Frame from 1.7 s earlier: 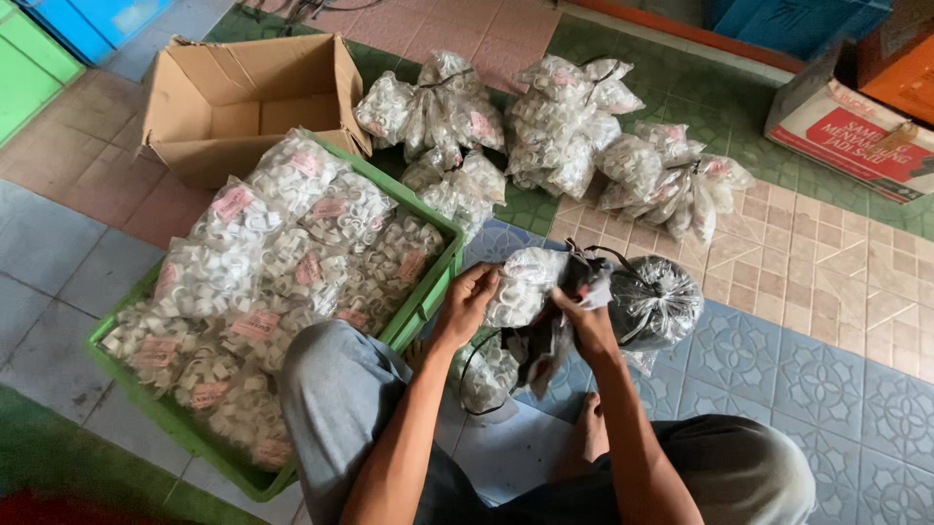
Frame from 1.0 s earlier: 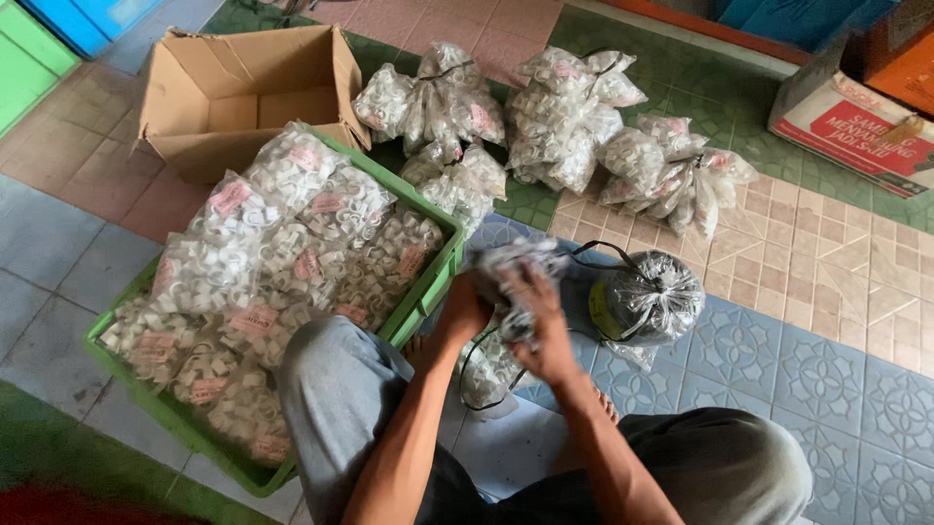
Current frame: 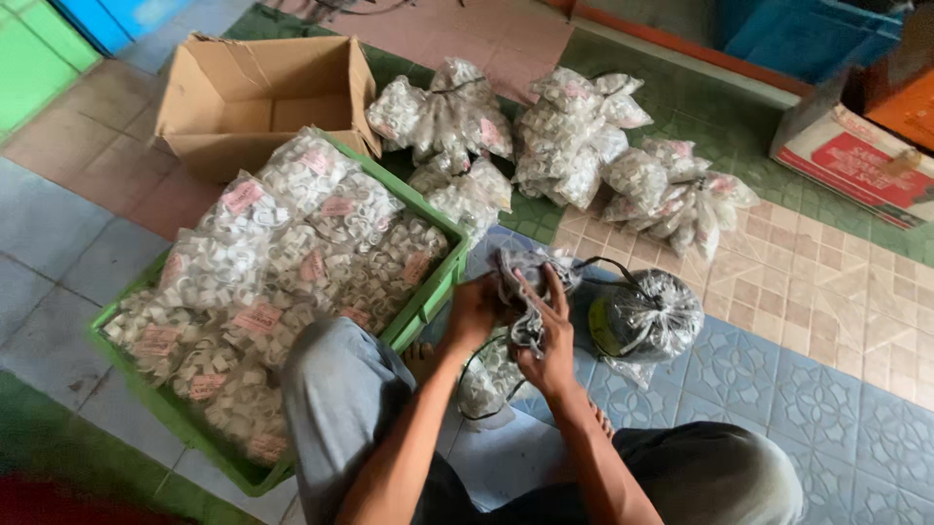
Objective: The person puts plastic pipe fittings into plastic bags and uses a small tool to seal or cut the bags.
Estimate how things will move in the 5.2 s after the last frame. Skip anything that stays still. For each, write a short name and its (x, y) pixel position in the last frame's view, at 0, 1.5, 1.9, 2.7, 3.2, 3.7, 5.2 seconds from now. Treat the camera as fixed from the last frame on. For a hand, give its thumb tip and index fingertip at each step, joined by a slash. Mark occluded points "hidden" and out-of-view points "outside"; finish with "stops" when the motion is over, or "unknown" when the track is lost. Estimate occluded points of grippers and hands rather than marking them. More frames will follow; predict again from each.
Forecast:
clear bag of white pipe fittings: hidden (522, 302) (498, 278) (519, 294) (500, 273) (528, 283) (510, 282)
grey cloth rag: (528, 289) (572, 289) (525, 294) (575, 280) (549, 283) (588, 311) (568, 271)
left hand: (502, 290)/(518, 289) (505, 311)/(531, 291) (506, 307)/(516, 296) (514, 292)/(527, 289) (496, 273)/(499, 251) (499, 270)/(501, 263) (523, 296)/(514, 248)
right hand: (511, 339)/(511, 282) (574, 309)/(565, 296) (504, 311)/(503, 301) (562, 291)/(578, 272) (541, 311)/(553, 276) (539, 293)/(561, 289) (561, 291)/(567, 262)

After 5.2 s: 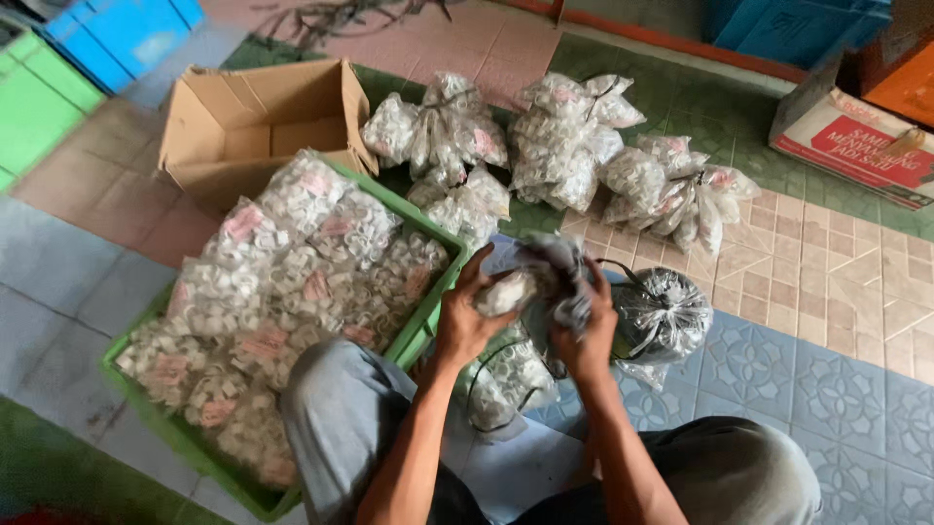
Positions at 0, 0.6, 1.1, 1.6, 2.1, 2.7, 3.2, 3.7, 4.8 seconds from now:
grey cloth rag: (563, 277) (525, 281) (521, 280) (544, 277) (562, 290) (544, 293) (547, 290) (563, 289) (523, 286)
left hand: (521, 306)/(508, 258) (509, 302)/(501, 284) (503, 308)/(496, 271) (516, 310)/(512, 285) (526, 312)/(511, 289) (523, 307)/(509, 286) (524, 306)/(512, 272) (526, 304)/(516, 283) (513, 308)/(508, 297)
right hand: (558, 298)/(562, 268) (515, 351)/(504, 280) (508, 348)/(506, 281) (517, 293)/(531, 259) (555, 304)/(551, 302) (543, 308)/(541, 301) (533, 299)/(533, 301) (561, 298)/(554, 307) (522, 337)/(519, 285)

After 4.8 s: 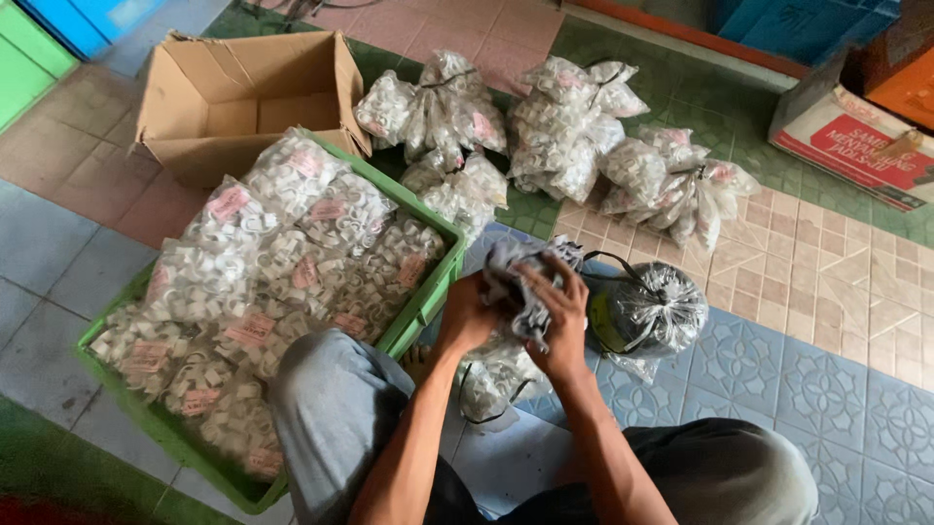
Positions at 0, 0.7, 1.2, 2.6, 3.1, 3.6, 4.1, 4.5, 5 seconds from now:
clear bag of white pipe fittings: hidden (507, 285) (525, 297) (517, 291) (508, 285) (521, 290) stops
grey cloth rag: (525, 281) (552, 281) (577, 290) (566, 288) (568, 270) (579, 288) (541, 293) (542, 287) (583, 289)
left hand: (513, 302)/(508, 291) (519, 294)/(504, 285) (536, 307)/(530, 277) (521, 310)/(510, 274) (512, 307)/(508, 284) (514, 307)/(513, 277) (523, 293)/(514, 269) (515, 302)/(514, 283) (519, 309)/(518, 279)
right hand: (524, 335)/(520, 280) (547, 304)/(554, 272) (566, 263)/(552, 280) (540, 319)/(563, 302) (556, 293)/(563, 257) (574, 289)/(577, 281) (524, 310)/(522, 284) (521, 307)/(534, 275) (576, 278)/(572, 299)

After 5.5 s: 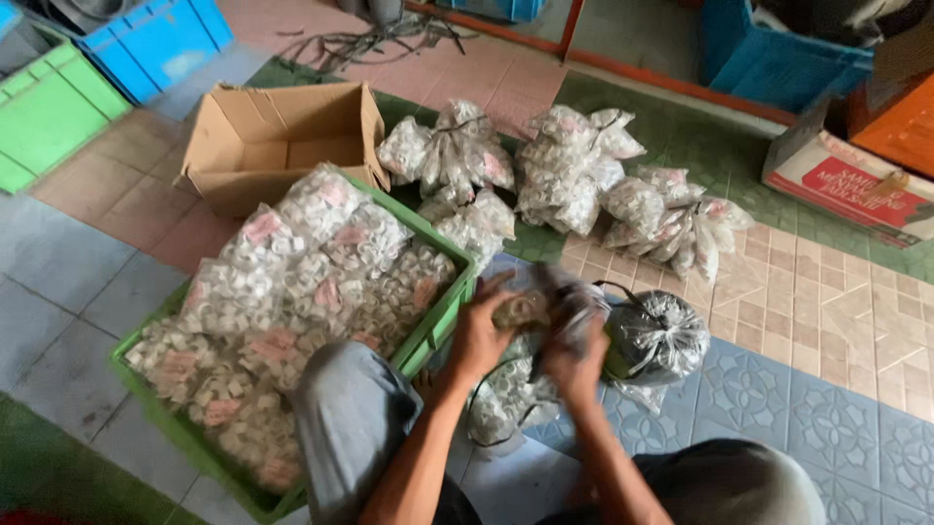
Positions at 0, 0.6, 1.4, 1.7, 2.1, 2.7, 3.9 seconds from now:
grey cloth rag: (571, 308) (591, 304) (551, 313) (578, 311) (574, 309) (594, 299) (578, 304)
right hand: (545, 333)/(578, 308) (577, 295)/(580, 303) (531, 320)/(571, 292) (552, 313)/(578, 306) (565, 328)/(577, 319) (583, 286)/(581, 295) (572, 333)/(571, 330)

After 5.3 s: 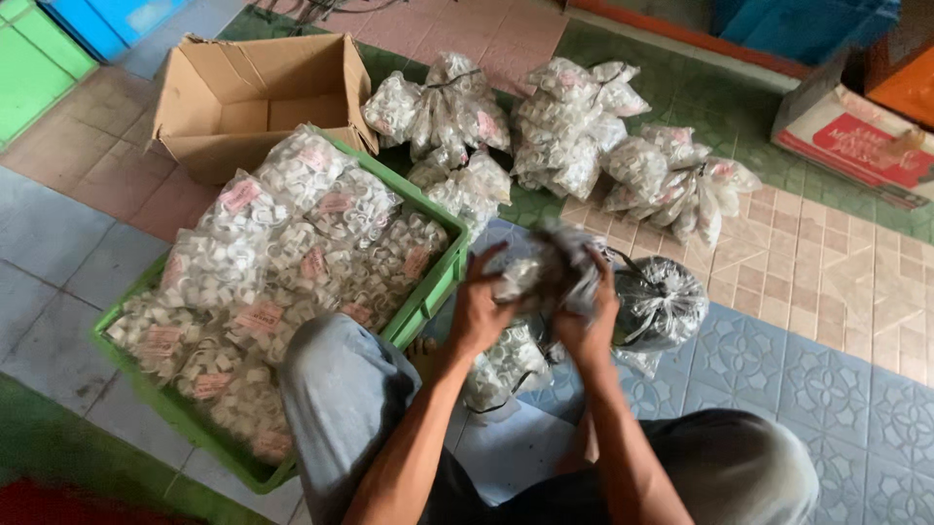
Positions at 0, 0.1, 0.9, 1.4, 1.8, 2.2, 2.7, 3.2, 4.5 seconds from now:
clear bag of white pipe fittings: (521, 276) (526, 274) (527, 287) (528, 284) (522, 271) (517, 249) (504, 260) (511, 244) (497, 241)
grey cloth rag: (571, 271) (581, 278) (576, 280) (593, 298) (575, 299) (561, 284) (547, 286) (528, 286) (494, 286)
left hand: (529, 297)/(521, 284) (522, 298)/(517, 278) (519, 299)/(529, 272) (535, 307)/(512, 237) (516, 269)/(463, 243) (548, 293)/(512, 251) (496, 264)/(496, 261) (476, 267)/(480, 270) (487, 259)/(480, 230)
right hand: (554, 289)/(590, 243) (569, 281)/(585, 267) (568, 279)/(574, 273) (591, 300)/(587, 277) (522, 301)/(548, 312) (553, 297)/(557, 310) (545, 315)/(534, 321) (508, 313)/(508, 281) (470, 351)/(468, 297)

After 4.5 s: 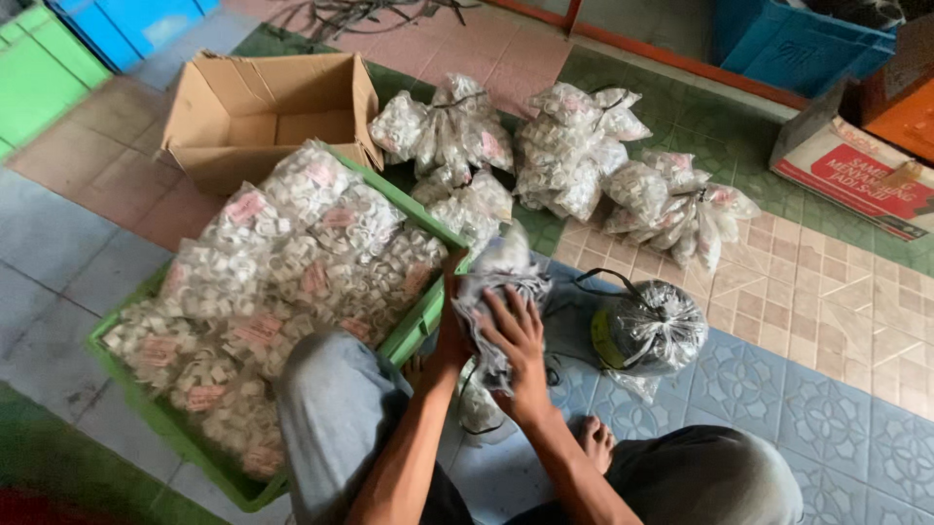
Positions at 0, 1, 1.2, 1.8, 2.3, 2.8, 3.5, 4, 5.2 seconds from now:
clear bag of white pipe fittings: (501, 262) (496, 261) (505, 277) (515, 282) (508, 269) (499, 289) (520, 301) (520, 317) (519, 285)
grey cloth rag: (496, 308) (527, 297) (561, 282) (538, 302) (524, 307) (538, 302) (571, 317) (582, 329) (556, 290)
left hand: (490, 280)/(484, 250) (470, 273)/(490, 273) (479, 270)/(492, 299) (503, 279)/(495, 257) (483, 281)/(494, 273) (490, 287)/(501, 316) (481, 284)/(492, 304) (488, 283)/(495, 288) (512, 290)/(514, 299)
right hand: (471, 372)/(470, 317) (504, 339)/(485, 293) (555, 296)/(546, 301) (521, 320)/(525, 288) (506, 347)/(505, 301) (519, 324)/(531, 276) (565, 327)/(554, 321) (536, 328)/(555, 328) (537, 309)/(550, 279)

